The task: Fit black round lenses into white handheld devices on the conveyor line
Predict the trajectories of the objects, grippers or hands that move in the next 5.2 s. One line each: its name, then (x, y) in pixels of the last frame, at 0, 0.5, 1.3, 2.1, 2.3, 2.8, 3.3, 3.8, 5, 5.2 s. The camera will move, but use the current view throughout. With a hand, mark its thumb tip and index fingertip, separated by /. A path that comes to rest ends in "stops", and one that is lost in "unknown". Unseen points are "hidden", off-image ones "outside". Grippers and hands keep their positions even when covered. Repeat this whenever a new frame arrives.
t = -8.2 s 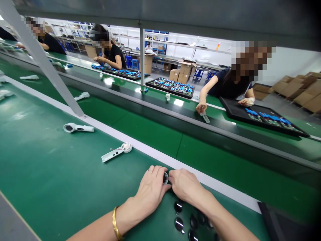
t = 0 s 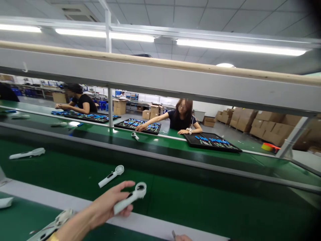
white handheld device: (130, 198) outside outside outside outside outside outside outside (62, 172) (62, 172)
white handheld device: hidden hidden (172, 176) (172, 176) (172, 176) (172, 176) (172, 176) (172, 176) outside outside
left hand: (131, 190)/(134, 185) outside/(124, 221) outside/(138, 227) outside/(140, 240) outside/(141, 240) outside/(143, 236) outside outside/(152, 226) outside/(132, 220) outside

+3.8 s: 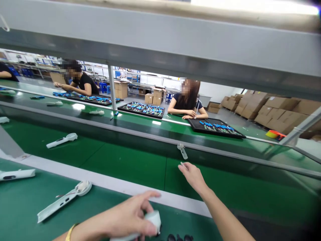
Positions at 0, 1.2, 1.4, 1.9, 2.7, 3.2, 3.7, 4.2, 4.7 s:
white handheld device: (141, 229) (18, 138) stops
white handheld device: (183, 151) (120, 220) (124, 229) (130, 226) (133, 224) (135, 223) (136, 225) (141, 223) (141, 221)
left hand: (156, 231)/(160, 196) (139, 214)/(141, 191) (143, 232)/(147, 209) (149, 233)/(149, 210) (150, 230)/(150, 214) (148, 227)/(149, 214) (150, 229)/(150, 214) (150, 227)/(150, 215) (150, 226)/(150, 213)

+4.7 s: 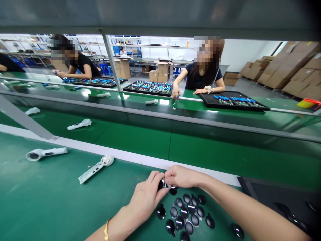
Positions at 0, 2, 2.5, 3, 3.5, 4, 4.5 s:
white handheld device: (159, 187) (63, 118) stops
white handheld device: (96, 169) (111, 171) (143, 190) (149, 187) (150, 185) stops
left hand: (166, 188)/(165, 179) (124, 171)/(125, 159) (151, 176)/(155, 171) (158, 188)/(159, 172) (161, 187)/(161, 170) (161, 186)/(161, 173) (161, 185)/(161, 173)

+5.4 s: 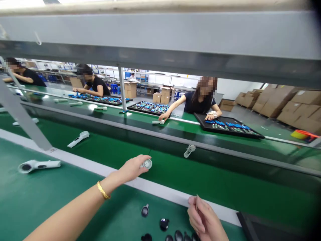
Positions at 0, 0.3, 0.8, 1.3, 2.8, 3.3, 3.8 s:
white handheld device: (142, 166) (58, 150) stops
white handheld device: (190, 151) (190, 151) (181, 146) (140, 192) (138, 210) (138, 209) (139, 207)
left hand: (145, 168)/(151, 159) (155, 155)/(157, 146) (182, 151)/(180, 149) (136, 203)/(143, 184) (152, 221)/(152, 202) unknown
right hand: (196, 195)/(188, 203) (197, 192)/(187, 192) (194, 191)/(184, 194) (187, 194)/(181, 198) (149, 201)/(148, 204) unknown

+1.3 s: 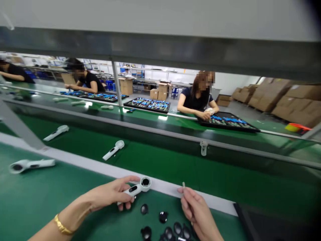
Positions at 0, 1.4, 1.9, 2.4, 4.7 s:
white handheld device: (135, 189) (134, 207) (135, 206) (135, 204) (116, 145)
white handheld device: (204, 147) (204, 147) (204, 147) (204, 147) (140, 162)
left hand: (133, 199)/(140, 181) (150, 216)/(150, 198) unknown
right hand: (185, 188)/(179, 193) (147, 197)/(145, 200) unknown

